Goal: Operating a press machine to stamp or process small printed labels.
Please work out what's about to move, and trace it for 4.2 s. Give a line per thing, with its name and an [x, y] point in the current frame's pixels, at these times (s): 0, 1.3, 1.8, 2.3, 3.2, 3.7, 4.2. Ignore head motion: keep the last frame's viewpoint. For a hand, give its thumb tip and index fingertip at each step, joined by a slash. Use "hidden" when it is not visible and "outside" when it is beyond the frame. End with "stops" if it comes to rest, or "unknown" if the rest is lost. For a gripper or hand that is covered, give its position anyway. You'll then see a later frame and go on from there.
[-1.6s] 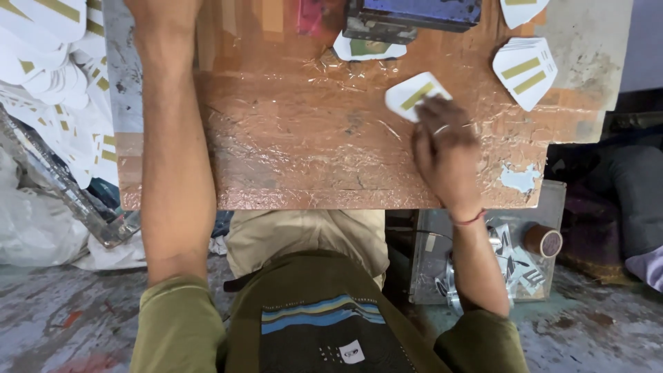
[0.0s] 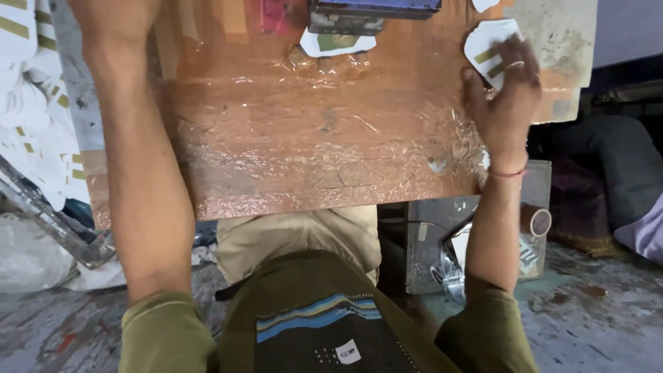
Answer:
white label with gold stripes: [494, 54] [348, 33] [319, 42] [319, 42] hidden hidden hidden
white label with gold stripes: hidden [506, 60] [472, 52] [363, 93] [339, 32] stops
white label with gold stripes: hidden hidden hidden [484, 59] [484, 59] [484, 55] [353, 97]
right hand: [468, 77]/[484, 56] [328, 122]/[339, 64] [460, 73]/[478, 53] [368, 133]/[371, 111] [314, 122]/[317, 61] [466, 73]/[491, 50] [353, 145]/[364, 109]

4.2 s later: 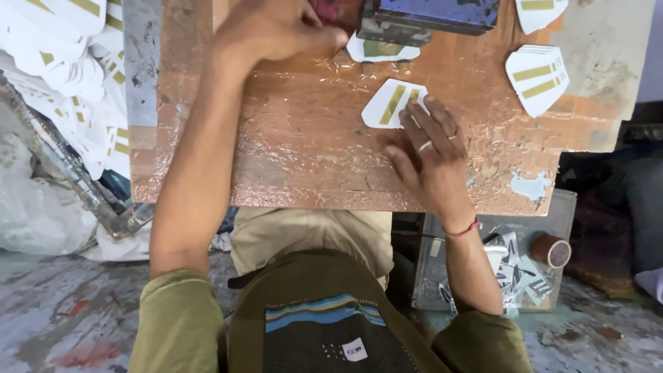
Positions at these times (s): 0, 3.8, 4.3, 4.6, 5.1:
white label with gold stripes: hidden [389, 59] [330, 141] [296, 189] [241, 268]
white label with gold stripes: hidden [408, 117] [440, 47] [388, 49] [388, 57]
left hand: [338, 37]/[326, 23] [354, 63]/[344, 19] unknown
right hand: [386, 151]/[401, 118] [394, 151]/[402, 131] [386, 119]/[403, 63] [354, 126]/[364, 73] [507, 129]/[535, 109]

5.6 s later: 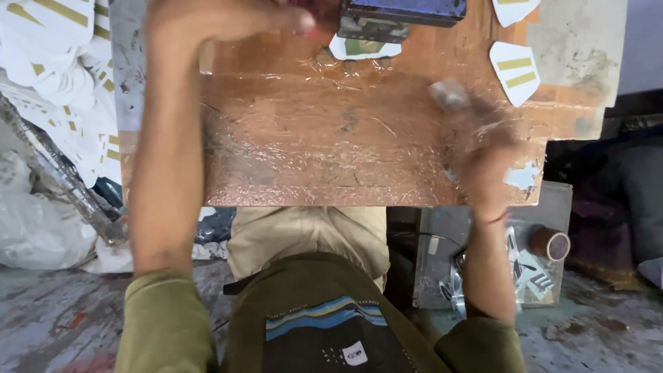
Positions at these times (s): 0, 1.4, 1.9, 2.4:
white label with gold stripes: [452, 96] [366, 42] [368, 53] [368, 53]
white label with gold stripes: [515, 72] [515, 72] [511, 67] [390, 105]
right hand: [455, 115]/[459, 105] [335, 120]/[344, 66] [488, 81]/[509, 61] [380, 151]/[392, 123]

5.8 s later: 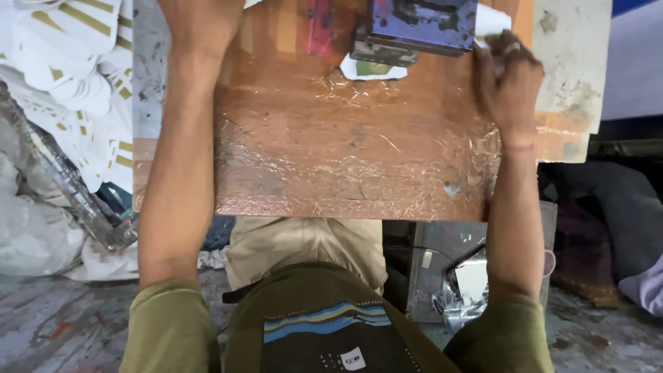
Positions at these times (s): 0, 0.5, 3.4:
white label with gold stripes: [491, 27] [396, 128] hidden
right hand: [488, 48]/[492, 43] [381, 177]/[390, 147] [379, 144]/[393, 93]

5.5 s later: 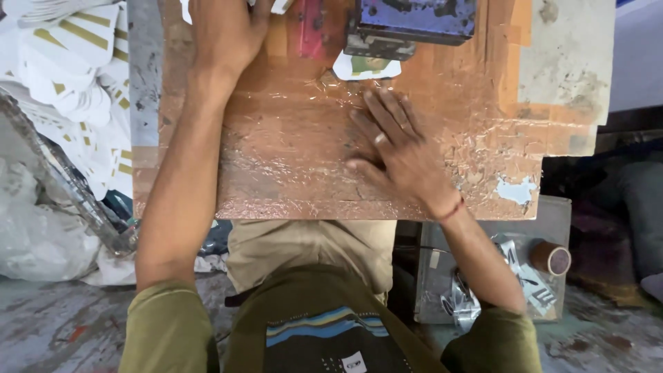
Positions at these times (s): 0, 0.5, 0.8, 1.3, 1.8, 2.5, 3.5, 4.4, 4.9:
white label with gold stripes: [367, 66] [374, 65] [376, 51] [376, 51] [376, 50] hidden hidden hidden hidden
stack of white and gold labels: [233, 6] [233, 6] [233, 6] [233, 6] [233, 6] outside outside outside outside
right hand: [348, 163]/[354, 109] [340, 143]/[346, 89] [348, 172]/[354, 127] [375, 159]/[379, 146] [419, 152]/[409, 173] [394, 138]/[395, 139] [401, 128]/[402, 129] [386, 130]/[388, 129] [385, 133]/[386, 132]

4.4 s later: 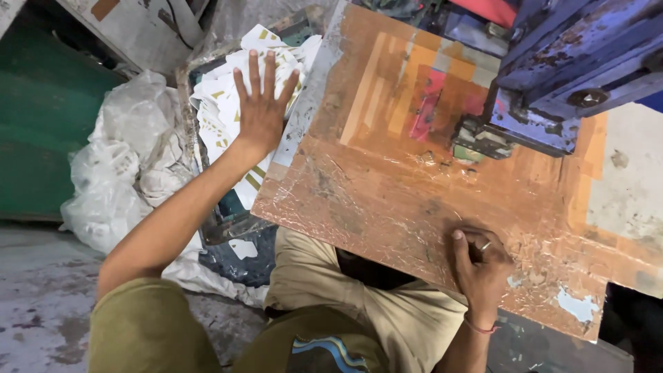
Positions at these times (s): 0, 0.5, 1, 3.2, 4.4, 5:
left hand: [265, 114]/[294, 71] [297, 89]/[296, 47] [302, 77]/[299, 34] unknown
right hand: [459, 232]/[461, 232] [460, 234]/[460, 234] [463, 237]/[462, 236] [633, 168]/[637, 163] [634, 167]/[639, 160] [609, 166]/[617, 153]

